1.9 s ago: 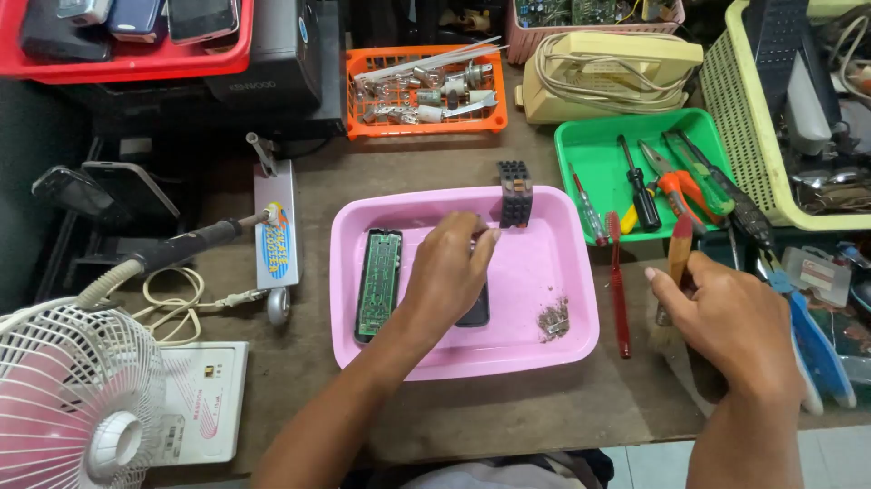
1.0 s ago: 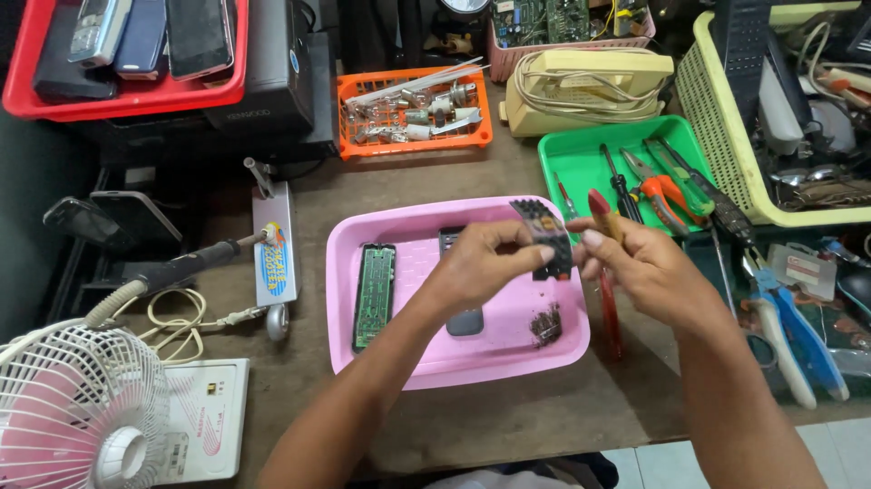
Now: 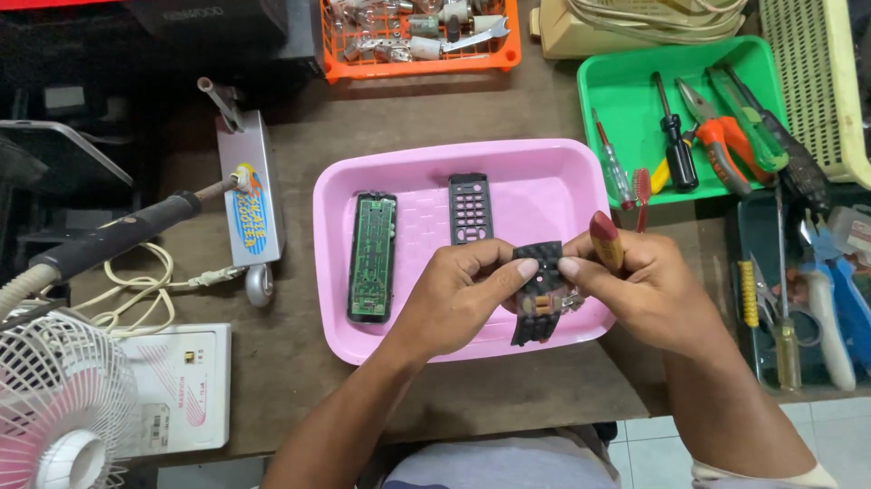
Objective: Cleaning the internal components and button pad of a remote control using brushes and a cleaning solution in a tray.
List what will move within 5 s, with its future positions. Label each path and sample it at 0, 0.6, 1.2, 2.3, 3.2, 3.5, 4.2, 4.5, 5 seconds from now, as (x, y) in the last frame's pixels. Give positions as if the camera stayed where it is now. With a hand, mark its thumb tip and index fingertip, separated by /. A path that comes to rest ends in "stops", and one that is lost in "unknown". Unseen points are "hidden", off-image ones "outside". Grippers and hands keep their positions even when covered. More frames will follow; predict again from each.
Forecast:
black rubber button pad: (540, 292) (542, 299) (526, 285) (503, 253) (488, 275) (486, 278) (493, 279) (476, 268) (477, 273)
wooden paintbrush with red tip: (610, 249) (596, 244) (642, 206) (655, 269) (555, 301) (563, 354) (611, 352) (708, 236) (673, 241)
left hand: (526, 268)/(538, 278) (535, 276)/(524, 298) (511, 253)/(517, 264) (499, 240)/(518, 236) (452, 211)/(531, 205) (457, 215)/(537, 217) (469, 218)/(544, 228) (447, 209)/(516, 215) (442, 211)/(509, 200)
right hand: (562, 265)/(553, 269) (563, 262)/(563, 281) (637, 220)/(625, 224) (590, 266)/(593, 257) (520, 308)/(515, 279) (532, 364)/(518, 336) (564, 374)/(551, 345) (689, 254)/(723, 267) (659, 247)/(689, 255)

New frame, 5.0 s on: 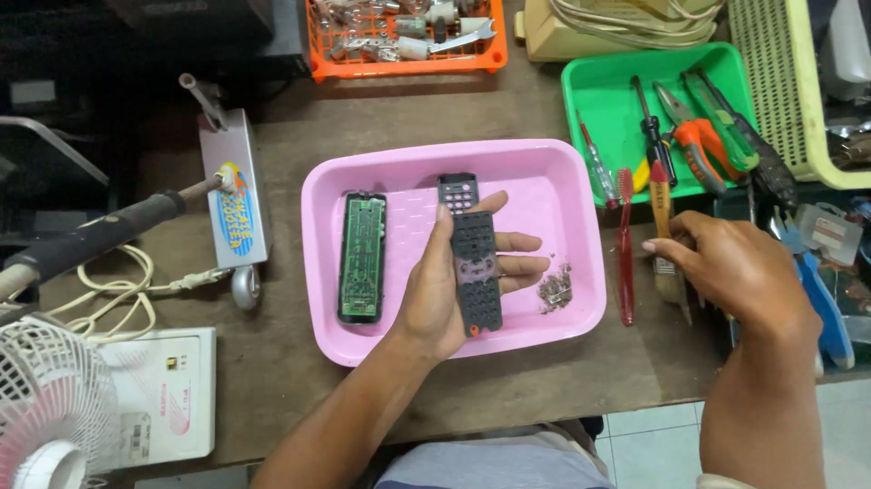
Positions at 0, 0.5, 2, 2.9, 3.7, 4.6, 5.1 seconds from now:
black rubber button pad: (476, 270) (482, 274) (491, 287) (500, 295) stops
wooden paintbrush with red tip: (664, 238) (646, 227) stops
red toothbrush: (626, 247) (626, 247) (534, 304) (536, 312) (549, 322) (546, 300) (537, 322)
left hand: (441, 209)/(505, 198) (439, 209)/(512, 207) (479, 234)/(515, 221) (493, 245)/(521, 231) (497, 248)/(524, 237) stops
right hand: (648, 244)/(676, 252) (615, 256)/(633, 253) (574, 349)/(536, 296) (583, 355)/(533, 301) (616, 357)/(554, 314) (599, 337)/(551, 295) (586, 363)/(544, 316)

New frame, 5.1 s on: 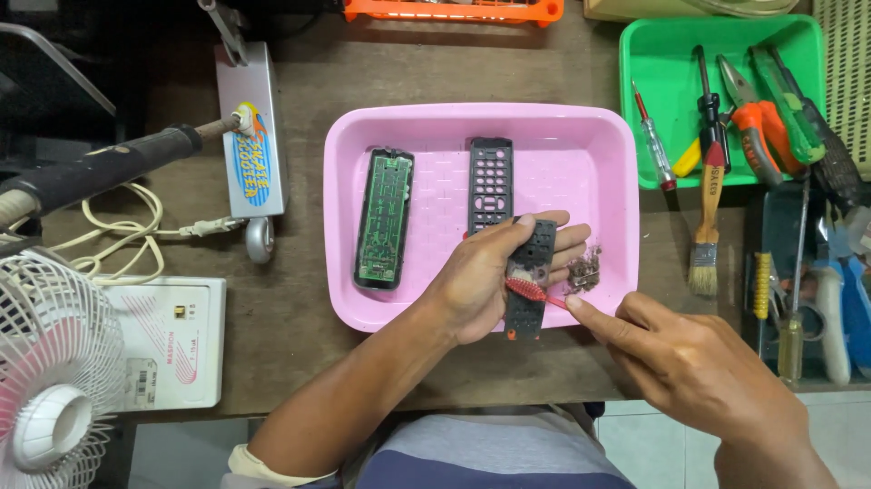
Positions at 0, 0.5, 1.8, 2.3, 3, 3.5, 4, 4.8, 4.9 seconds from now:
black rubber button pad: (528, 276) (530, 282) (538, 292) (545, 299) (568, 273) (550, 252) stops
red toothbrush: (569, 307) (565, 307) (578, 328) (643, 251) (652, 206) (619, 275) (628, 259) (631, 263) (646, 263)
left hand: (531, 220)/(566, 217) (539, 234)/(570, 223) (549, 240)/(581, 231) (559, 247)/(598, 254) (569, 290)/(604, 266) (564, 268)/(590, 246) (558, 268)/(588, 250) (553, 268)/(577, 259) (554, 268)/(578, 258)
right hand: (613, 353)/(574, 301) (612, 347)/(565, 300) (630, 360)/(579, 319) (620, 284)/(632, 262) (616, 241)/(633, 213) (620, 284)/(610, 277) (630, 268)/(627, 256) (635, 272)/(634, 264) (652, 271)/(643, 263)

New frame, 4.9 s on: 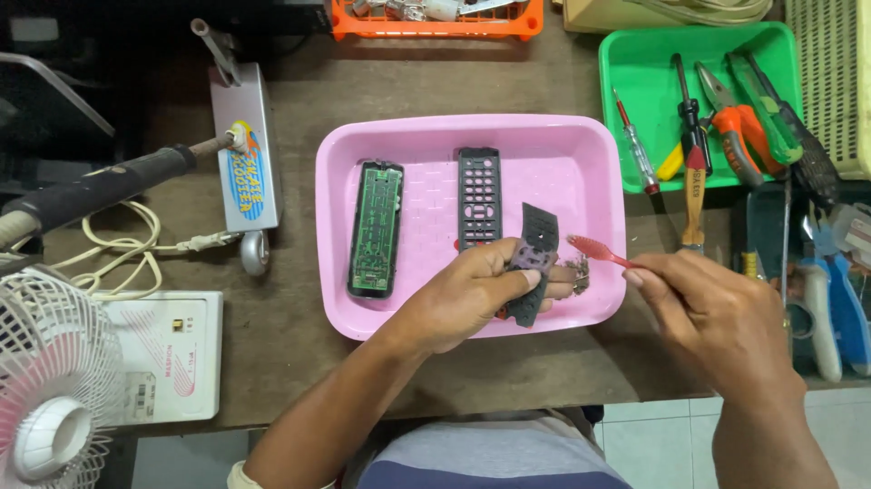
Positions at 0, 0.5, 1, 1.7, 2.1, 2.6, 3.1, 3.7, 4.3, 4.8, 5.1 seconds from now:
black rubber button pad: (533, 259) (545, 266) (560, 276) (552, 259) (548, 260) (543, 257) (553, 270) (554, 267) (550, 265) (538, 256) (541, 257)
red toothbrush: (630, 266) (621, 287) (607, 290) (619, 302) (585, 349) (591, 327) (580, 310) (579, 298) (579, 299) (574, 303) (616, 290)
left hand: (540, 273)/(565, 263) (546, 276)/(555, 277) (552, 292)/(562, 239) (553, 273)/(557, 253) (549, 270)/(551, 251) (544, 265)/(546, 250) (552, 275)/(555, 257) (555, 274)/(563, 256) (551, 270)/(556, 255) (542, 265)/(544, 248) (541, 261)/(552, 243)
right hand: (636, 274)/(628, 266) (601, 304)/(600, 253) (570, 296)/(577, 293) (620, 307)/(597, 288) (585, 338)/(559, 335) (596, 312)/(566, 310) (581, 288)/(557, 296) (586, 281)/(557, 279) (578, 277)/(562, 289) (575, 284)/(548, 287) (623, 272)/(592, 266)

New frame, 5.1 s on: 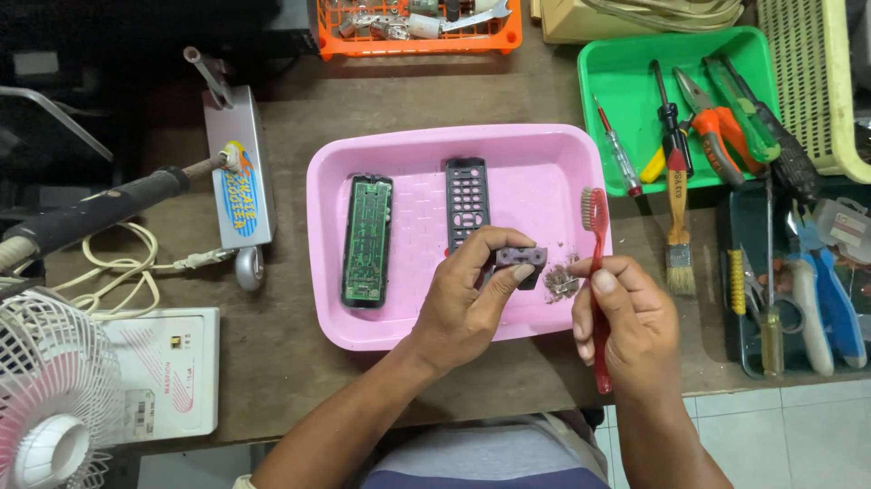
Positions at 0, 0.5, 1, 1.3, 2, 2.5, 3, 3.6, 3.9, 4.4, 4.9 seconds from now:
black rubber button pad: (521, 259) (515, 256) (521, 260) (521, 268) (515, 261) (520, 266) (526, 261) (540, 273) (541, 269) (550, 263) (552, 269)
red toothbrush: (599, 289) (579, 312) (582, 305) (561, 320) (555, 312) (558, 307) (578, 295) (594, 283) (592, 283) (609, 294) (567, 347)
left hand: (522, 264)/(532, 245) (514, 266)/(520, 247) (525, 267)/(525, 250) (528, 274)/(529, 254) (524, 267)/(522, 249) (527, 271)/(527, 256) (526, 265)/(532, 251) (543, 279)/(554, 258) (544, 277)/(551, 252) (531, 270)/(539, 248) (530, 280)/(543, 260)
right hand: (604, 272)/(575, 267) (584, 319)/(566, 304) (581, 300)/(565, 290) (561, 310)/(541, 305) (552, 302)/(536, 298) (556, 306)/(540, 300) (581, 284)/(564, 272) (574, 275)/(566, 272) (569, 281)/(564, 274) (614, 287)/(580, 275) (564, 329)/(539, 328)

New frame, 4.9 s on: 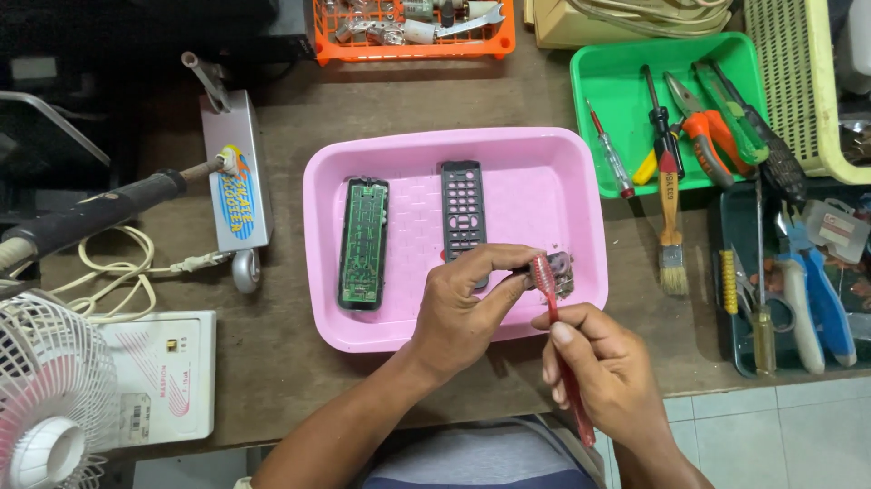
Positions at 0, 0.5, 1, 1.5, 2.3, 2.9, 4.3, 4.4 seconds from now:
black rubber button pad: (547, 269) (538, 268) (549, 267) (548, 269) (535, 288) (534, 317) stops
red toothbrush: (562, 346) (569, 332) (554, 308) (545, 301) (625, 287) (609, 294) (621, 290) (627, 284)
left hand: (526, 279)/(537, 260) (523, 272)/(531, 250) (532, 276)/(535, 255) (529, 274)/(534, 258) (521, 283)/(537, 257) (530, 303)/(546, 292) stops
right hand: (559, 328)/(535, 328) (568, 311)/(577, 317) (555, 288)/(564, 297) (546, 288)/(557, 297) (617, 298)/(614, 274) (620, 303)/(592, 285) (632, 305)/(614, 285) (644, 293)/(622, 276)

